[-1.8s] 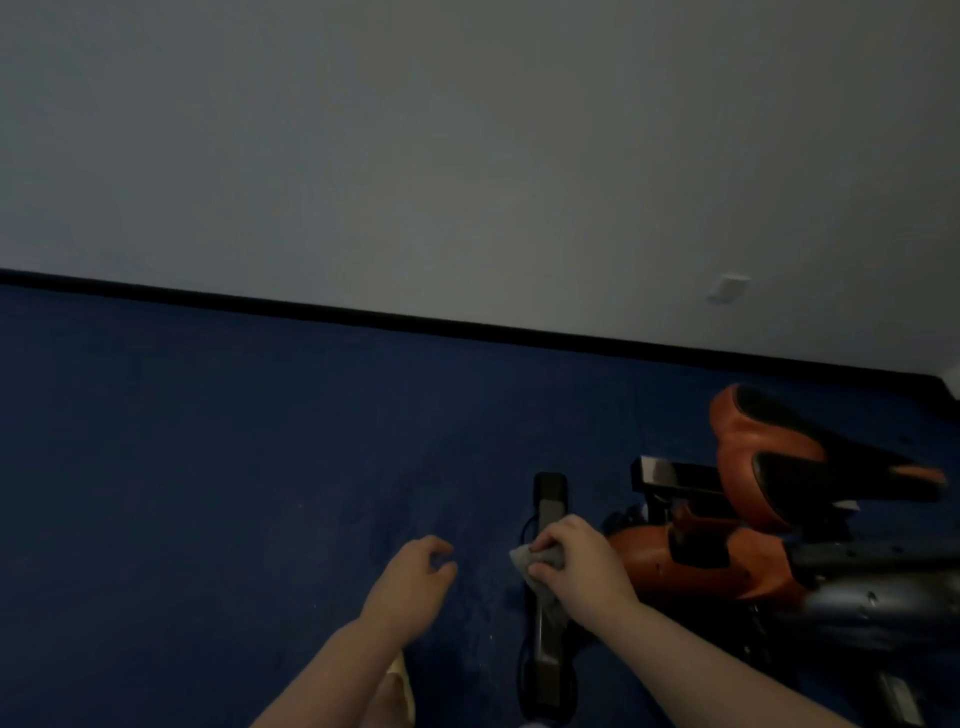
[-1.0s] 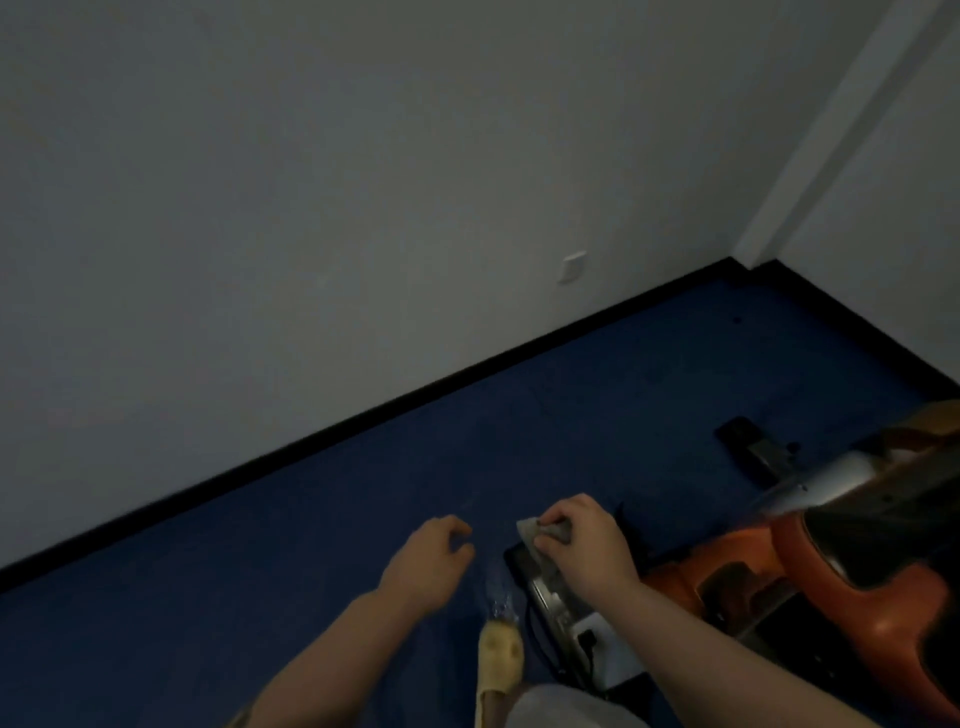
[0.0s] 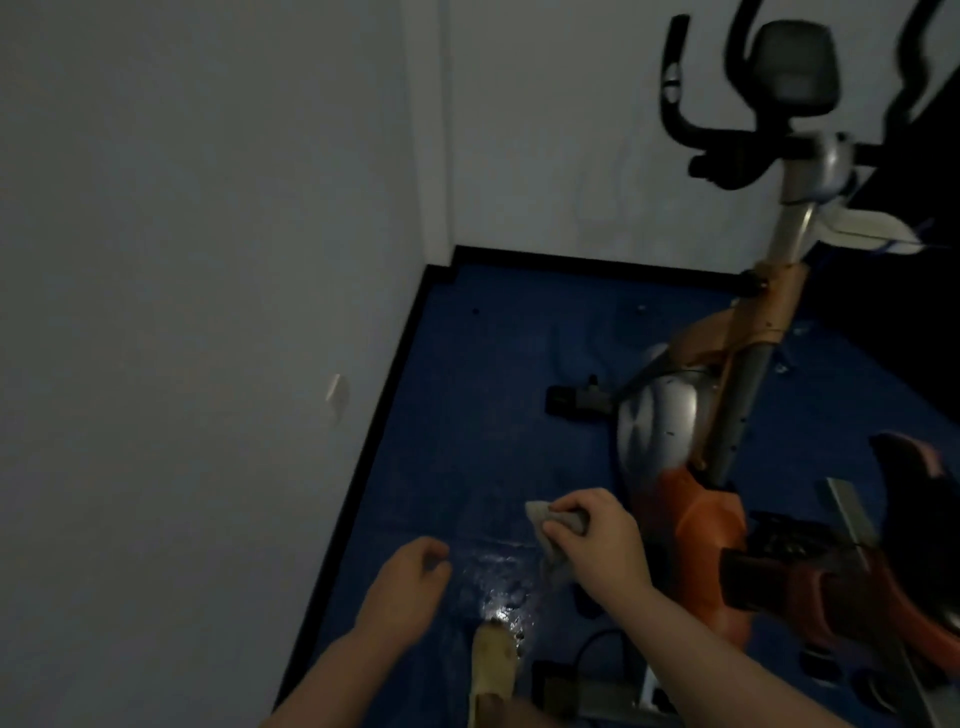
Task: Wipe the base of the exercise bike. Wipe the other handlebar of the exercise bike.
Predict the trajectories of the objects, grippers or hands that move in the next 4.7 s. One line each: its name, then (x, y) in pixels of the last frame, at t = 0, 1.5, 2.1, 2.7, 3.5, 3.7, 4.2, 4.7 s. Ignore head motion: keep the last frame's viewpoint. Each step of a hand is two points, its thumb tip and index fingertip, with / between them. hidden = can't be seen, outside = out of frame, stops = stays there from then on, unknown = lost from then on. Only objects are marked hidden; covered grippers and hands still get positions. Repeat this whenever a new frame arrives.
gray cleaning rag: (554, 524) (740, 113) (724, 150) (751, 122) (750, 140) (756, 152) (771, 133) (814, 104)
left hand: (443, 564)/(449, 553) (710, 109)/(724, 113) (712, 121)/(732, 128) (717, 127)/(726, 136) (722, 115)/(727, 133) (718, 119)/(725, 135) (714, 126)/(724, 141) (727, 84)/(740, 77)
right hand: (546, 527)/(552, 515) (738, 111)/(749, 99) (728, 162)/(732, 144) (756, 109)/(753, 111) (771, 112)/(760, 137) (782, 129)/(764, 150) (777, 128)/(782, 120) (815, 90)/(821, 87)

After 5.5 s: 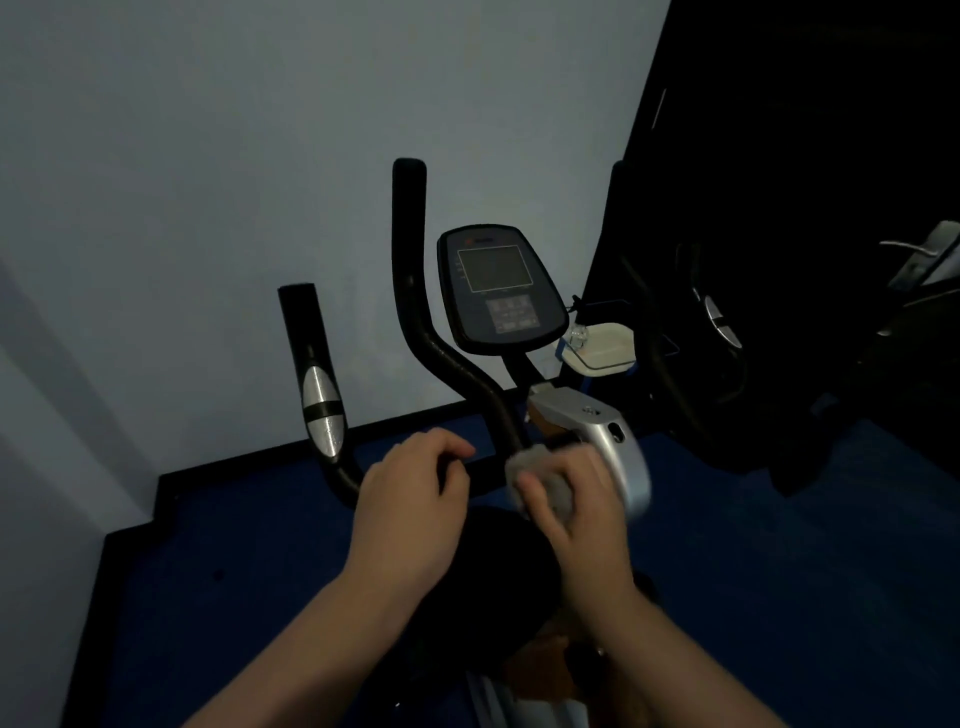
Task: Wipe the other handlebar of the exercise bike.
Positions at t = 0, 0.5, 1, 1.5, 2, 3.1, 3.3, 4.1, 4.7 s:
gray cleaning rag: (538, 479) (525, 437) (542, 482) (539, 479) (545, 472) (420, 339) (458, 369) (417, 299) (419, 201)
left hand: (459, 458)/(477, 444) (456, 461)/(477, 444) (453, 459)/(475, 443) (451, 459)/(472, 443) (450, 457)/(471, 445) (338, 307)/(336, 273) (334, 301)/(336, 277) (323, 286)/(336, 280) (326, 290)/(338, 278)
right hand: (516, 474)/(529, 485) (500, 422)/(519, 435) (518, 502)/(527, 470) (509, 495)/(521, 458) (521, 477)/(525, 446) (425, 350)/(412, 312) (461, 385)/(442, 337) (410, 304)/(398, 278) (416, 164)/(429, 151)

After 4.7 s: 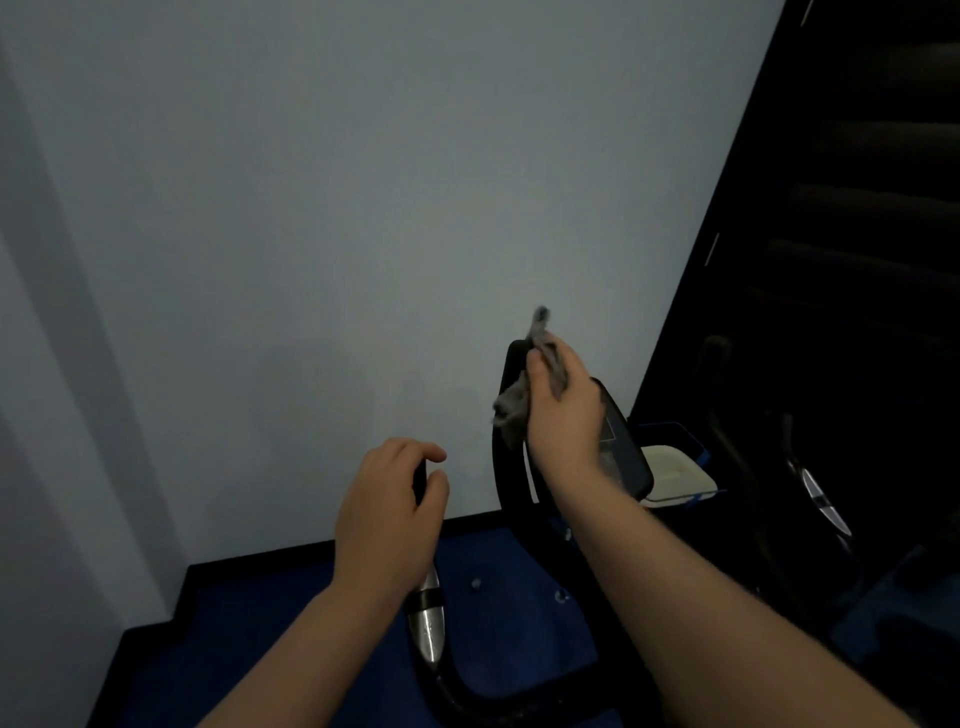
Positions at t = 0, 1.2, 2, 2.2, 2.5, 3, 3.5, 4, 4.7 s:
gray cleaning rag: (528, 380) (485, 457) (496, 491) (550, 544) (553, 515) (680, 661) (656, 617) (547, 700) (486, 704)
left hand: (438, 467)/(450, 455) (434, 473)/(445, 457) (450, 477)/(449, 453) (448, 476)/(446, 445) (492, 535)/(498, 483) (617, 625)/(603, 559) (603, 628)/(599, 563) (449, 611)/(464, 567) (425, 601)/(440, 567)
right hand: (531, 351)/(540, 334) (489, 470)/(478, 454) (498, 492)/(479, 437) (542, 563)/(530, 515) (524, 524)/(527, 495) (681, 686)/(653, 635) (670, 634)/(645, 583) outside/(506, 665) (471, 706)/(445, 661)

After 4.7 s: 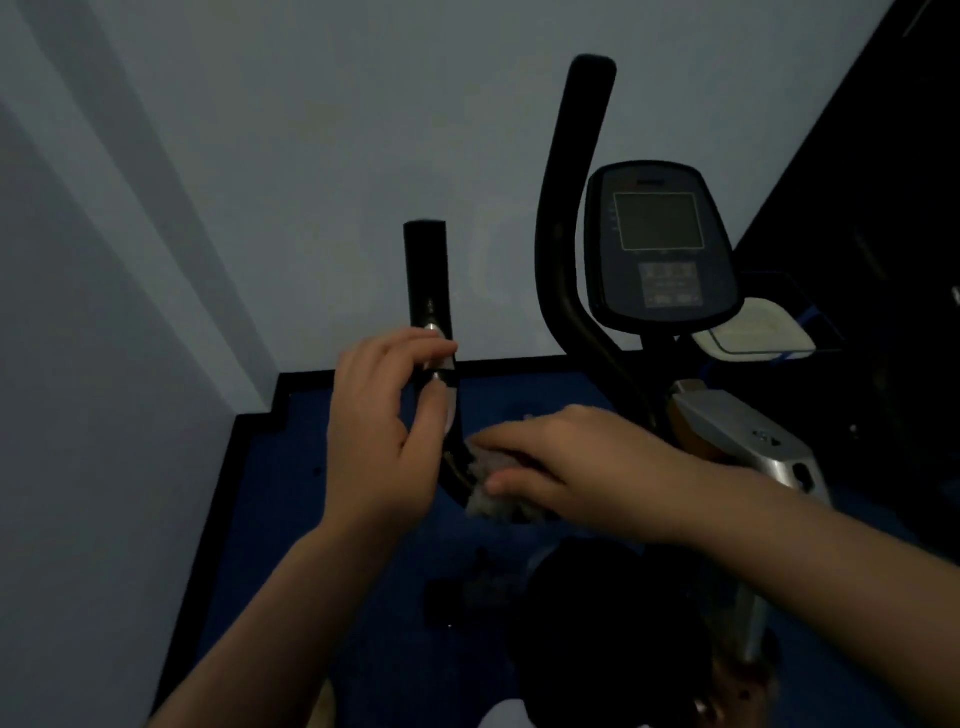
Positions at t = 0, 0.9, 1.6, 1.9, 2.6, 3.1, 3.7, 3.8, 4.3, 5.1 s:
gray cleaning rag: (495, 483) (441, 365) (429, 275) (440, 276) (412, 284) (536, 405) (448, 401) (453, 458) (525, 454) (540, 437)
left hand: (435, 379)/(453, 347) (435, 322)/(444, 202) (378, 223)/(434, 208) (345, 186)/(407, 182) (357, 195)/(404, 174) (472, 329)/(496, 335) (466, 316)/(455, 339) (467, 319)/(456, 343) stops
right hand: (477, 481)/(457, 442) (417, 377)/(449, 349) (390, 282)/(448, 250) (418, 254)/(442, 270) (373, 252)/(426, 289) (515, 382)/(521, 422) (449, 395)/(467, 405) (439, 451)/(477, 443) (518, 443)/(612, 476) (554, 437)/(589, 431)

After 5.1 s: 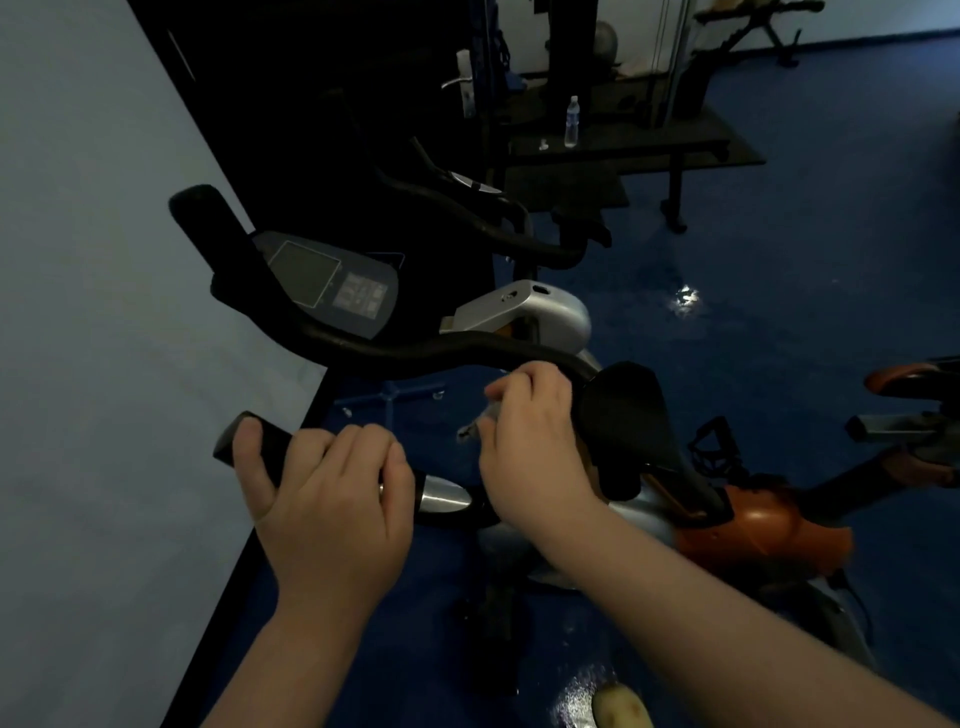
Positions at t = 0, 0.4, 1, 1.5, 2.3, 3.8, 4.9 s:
gray cleaning rag: (480, 422) (479, 430) (482, 424) (474, 490) (343, 466) (459, 477) (360, 485)
left hand: (368, 430)/(372, 463) (372, 429)/(372, 459) (371, 433)/(372, 462) (360, 440)/(378, 450) (194, 491)/(215, 425) (407, 469)/(421, 468) (270, 475)/(253, 402)
right hand: (487, 408)/(490, 382) (486, 419)/(486, 387) (490, 439)/(512, 365) (484, 500)/(467, 460) (355, 472)/(349, 460) (477, 460)/(470, 418) (375, 517)/(375, 445)

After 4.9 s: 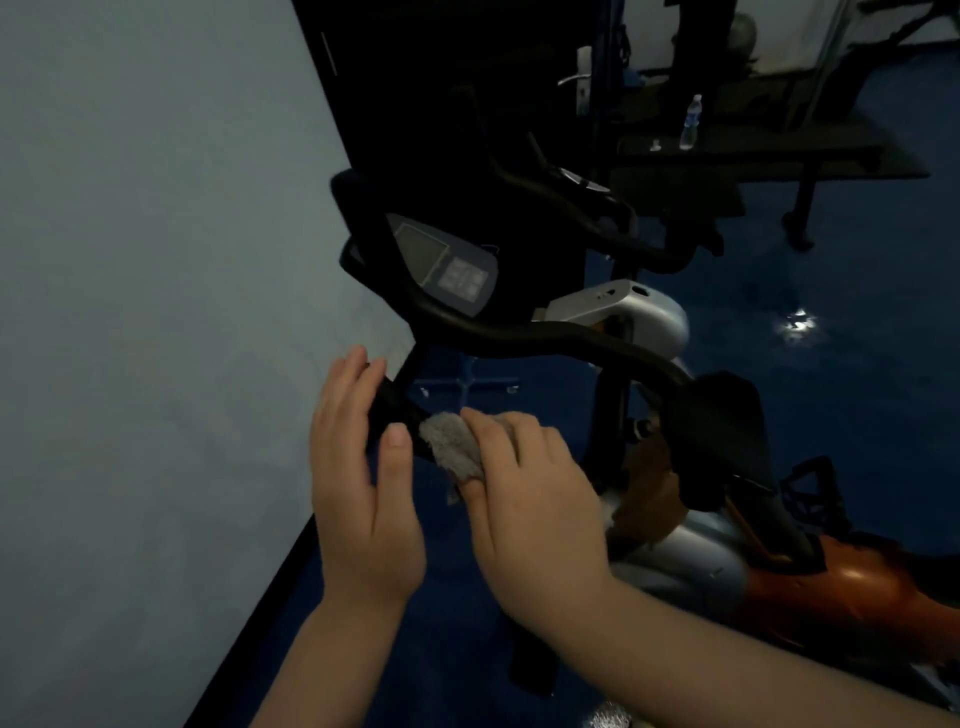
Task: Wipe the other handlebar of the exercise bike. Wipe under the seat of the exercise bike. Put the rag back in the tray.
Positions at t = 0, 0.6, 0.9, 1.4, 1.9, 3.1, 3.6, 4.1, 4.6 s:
gray cleaning rag: (454, 446) (376, 400) (480, 469) (737, 657) outside outside outside outside outside
left hand: (391, 418)/(383, 356) (310, 444)/(324, 378) (387, 521)/(390, 452) (705, 668)/(730, 628) outside outside outside outside outside
right hand: (464, 476)/(471, 413) (388, 441)/(348, 376) (504, 507)/(467, 443) (756, 680)/(750, 609) outside outside outside outside outside

